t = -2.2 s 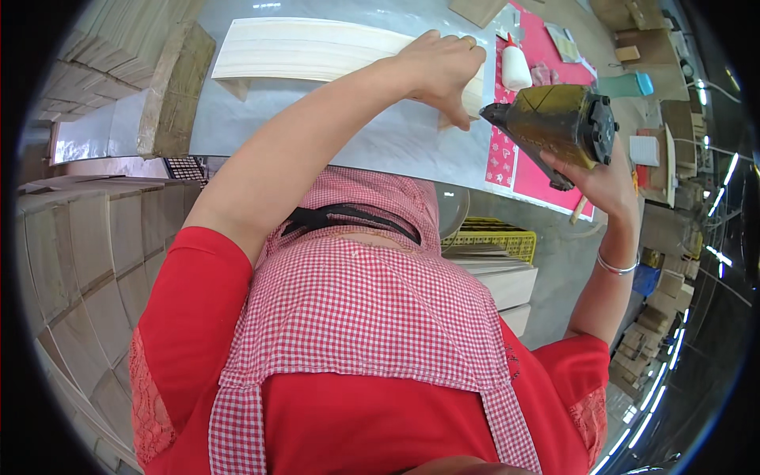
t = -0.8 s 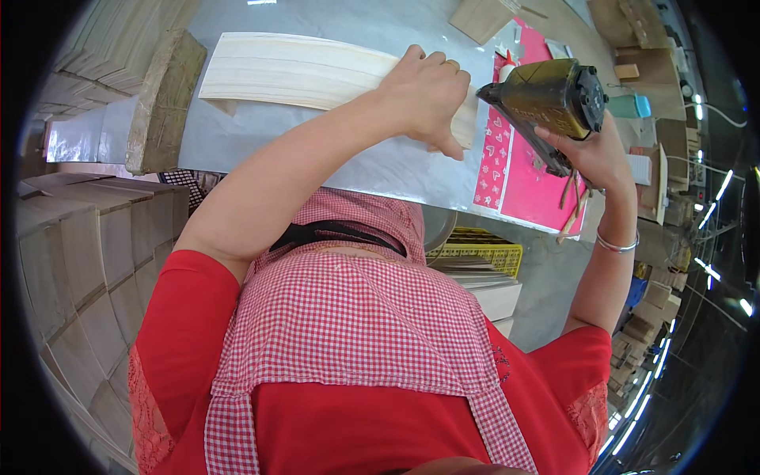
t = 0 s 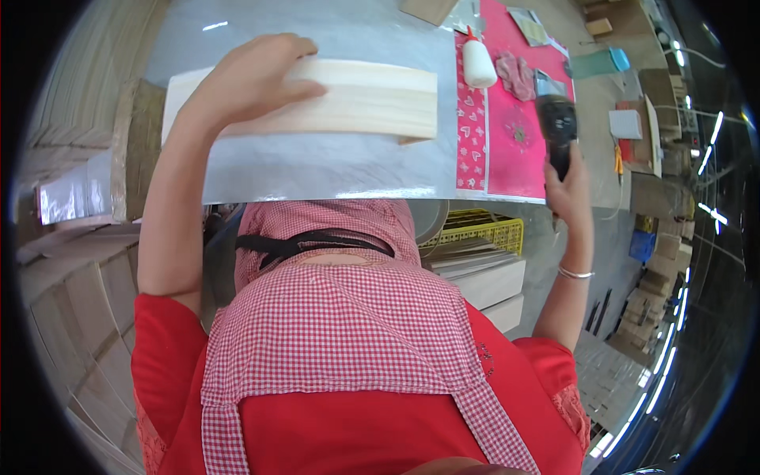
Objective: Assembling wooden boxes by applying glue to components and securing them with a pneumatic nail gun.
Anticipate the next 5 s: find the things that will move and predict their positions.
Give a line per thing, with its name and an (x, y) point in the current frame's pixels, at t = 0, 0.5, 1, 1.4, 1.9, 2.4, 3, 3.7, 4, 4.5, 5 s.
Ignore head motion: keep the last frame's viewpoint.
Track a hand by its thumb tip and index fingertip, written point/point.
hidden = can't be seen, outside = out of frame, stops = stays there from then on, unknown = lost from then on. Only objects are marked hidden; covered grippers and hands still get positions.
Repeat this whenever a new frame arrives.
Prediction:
U-shaped wooden box frame: (306, 97) (320, 113) (315, 122) (343, 117) (343, 122) (348, 121) (324, 114) (305, 116) (297, 117) stops
pneumatic nail gun: (558, 128) (535, 129) (519, 154) stops
white glue bottle with red nozzle: (477, 63) (477, 63) (490, 63) (428, 75) (246, 140) (250, 102) (427, 51) (516, 149) (511, 115) (530, 123) (480, 64)
left hand: (322, 87)/(308, 55) (327, 140)/(332, 130) (346, 149)/(339, 101) (376, 136)/(363, 90) (366, 129)/(358, 91) (375, 134)/(360, 88) (338, 139)/(330, 91) unknown
right hand: (545, 162)/(559, 138) (519, 141)/(542, 123) (483, 65)/(506, 66) (486, 85)/(500, 66) (315, 137)/(342, 70) (314, 109)/(335, 43) (491, 63)/(503, 46) (525, 149)/(541, 125) (516, 116)/(537, 97) (524, 123)/(541, 113) (504, 77)/(511, 81)

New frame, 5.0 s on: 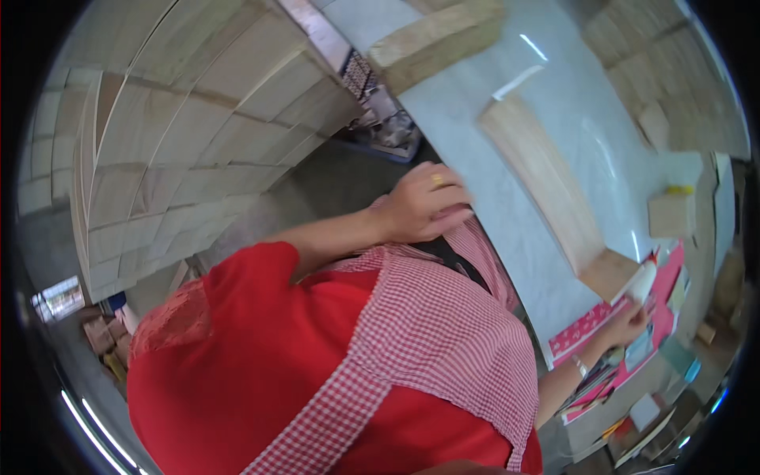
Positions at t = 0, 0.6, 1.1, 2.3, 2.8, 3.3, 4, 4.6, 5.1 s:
left hand: (466, 216)/(475, 191) (411, 179)/(406, 156) (399, 198)/(402, 174) (428, 210)/(413, 188) (390, 166)/(397, 161) (369, 160)/(373, 162) unknown
right hand: (638, 303)/(637, 308) (536, 270)/(532, 285) (533, 271)/(532, 290) (539, 276)/(536, 295) (519, 270)/(520, 282) (514, 264)/(516, 272) (594, 291)/(592, 289) (585, 297)/(583, 294) (591, 295)/(595, 290)

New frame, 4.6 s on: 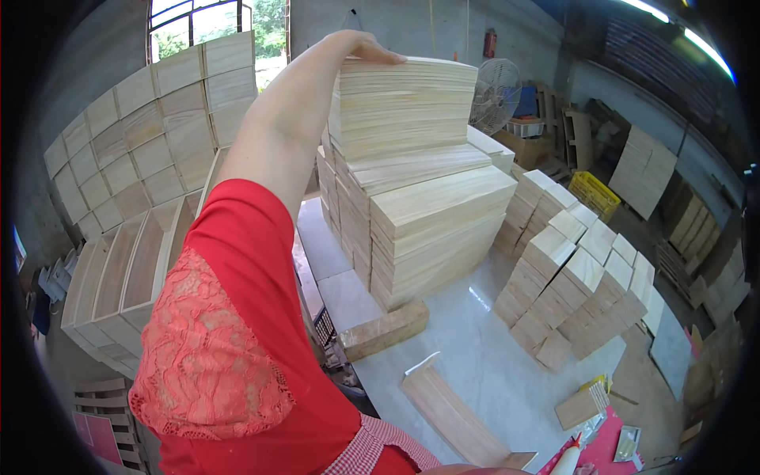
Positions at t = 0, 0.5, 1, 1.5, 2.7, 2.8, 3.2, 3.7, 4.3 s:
U-shaped wooden box frame: (457, 422) (457, 422) (457, 422) (457, 422) (488, 451) (486, 453) stops
long pale wooden board: (410, 61) (416, 51) (560, 217) (524, 411) (465, 400) (465, 405) (468, 411) stops
left hand: (399, 66)/(370, 57) (406, 73)/(394, 46) (526, 208)/(529, 175) (481, 379)/(501, 382) (470, 461)/(520, 431) (472, 462)/(521, 432) (472, 465)/(521, 438) stops
right hand: outside outside (567, 473)/(572, 466) outside/(567, 464) outside/(531, 453) (478, 474)/(528, 447) (462, 464)/(512, 440) stops

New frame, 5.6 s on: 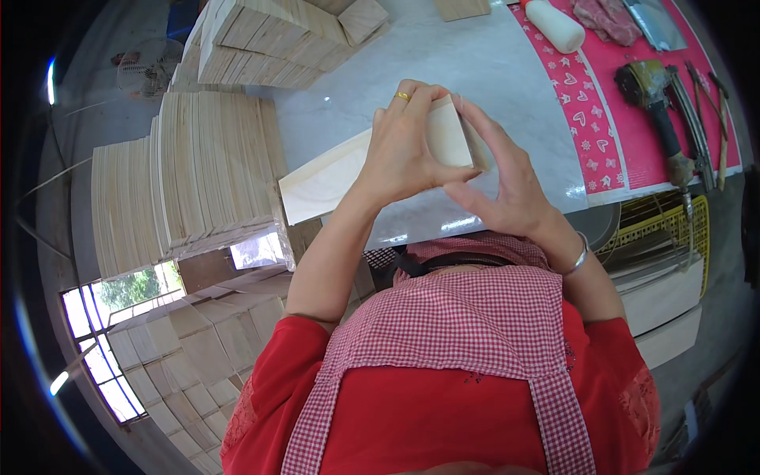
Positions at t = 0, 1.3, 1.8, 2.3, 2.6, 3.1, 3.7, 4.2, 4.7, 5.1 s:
U-shaped wooden box frame: (477, 147) hidden (405, 185) (372, 186) (371, 185) (373, 186) (371, 191) (370, 194) (362, 184) (422, 169)
pneumatic nail gun: (655, 102) (655, 102) (663, 73) (587, 104) (557, 113) (554, 100) (519, 21) (510, 11) (652, 61) (711, 119)
long pale wooden board: (370, 163) (377, 156) (377, 140) (377, 136) (375, 133) (377, 138) (378, 144) (376, 147) (353, 143) (400, 127)
pink rag: (606, 18) (594, 14) (564, 32) stops
left hand: (470, 172)/(446, 96) (482, 156)/(453, 85) (487, 151)/(461, 76) (488, 145)/(465, 74) (492, 145)/(466, 76) (492, 145)/(463, 79) (493, 151)/(461, 91) (491, 148)/(457, 93) (432, 202)/(414, 200) (434, 182)/(409, 146)
right hand: (452, 184)/(469, 100) (611, 32)/(628, 21) (667, 101)/(680, 85) (598, 151)/(592, 102) (571, 164)/(564, 108) (577, 150)/(560, 90) (541, 69)/(535, 26) (544, 55)/(534, 19) (660, 113)/(651, 62) (707, 162)/(710, 124)

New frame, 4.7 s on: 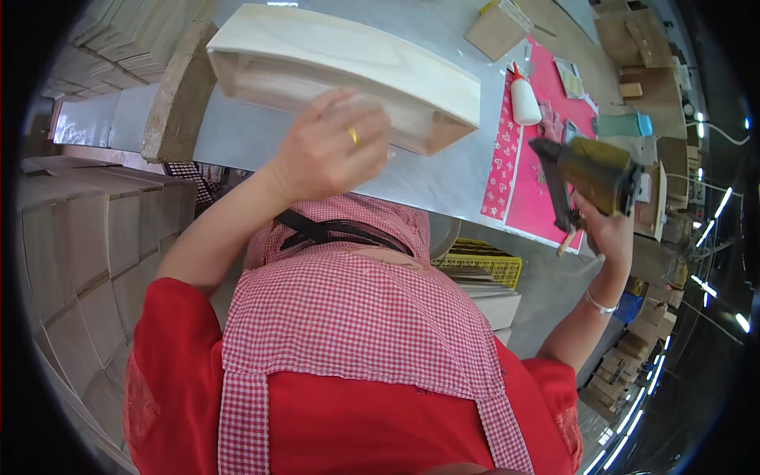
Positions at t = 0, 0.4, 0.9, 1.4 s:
U-shaped wooden box frame: (321, 97) (345, 122) (434, 142) (406, 138)
pneumatic nail gun: (591, 176) (599, 217) (609, 185) (584, 128)
long pale wooden board: (354, 55) (357, 74) (455, 103) (434, 104)
left hand: (381, 158)/(372, 147) (350, 140)/(348, 94) (440, 193)/(442, 163) (365, 129)/(371, 48)
right hand: (576, 198)/(588, 175) (583, 235)/(594, 219) (592, 210)/(599, 199) (571, 172)/(587, 137)

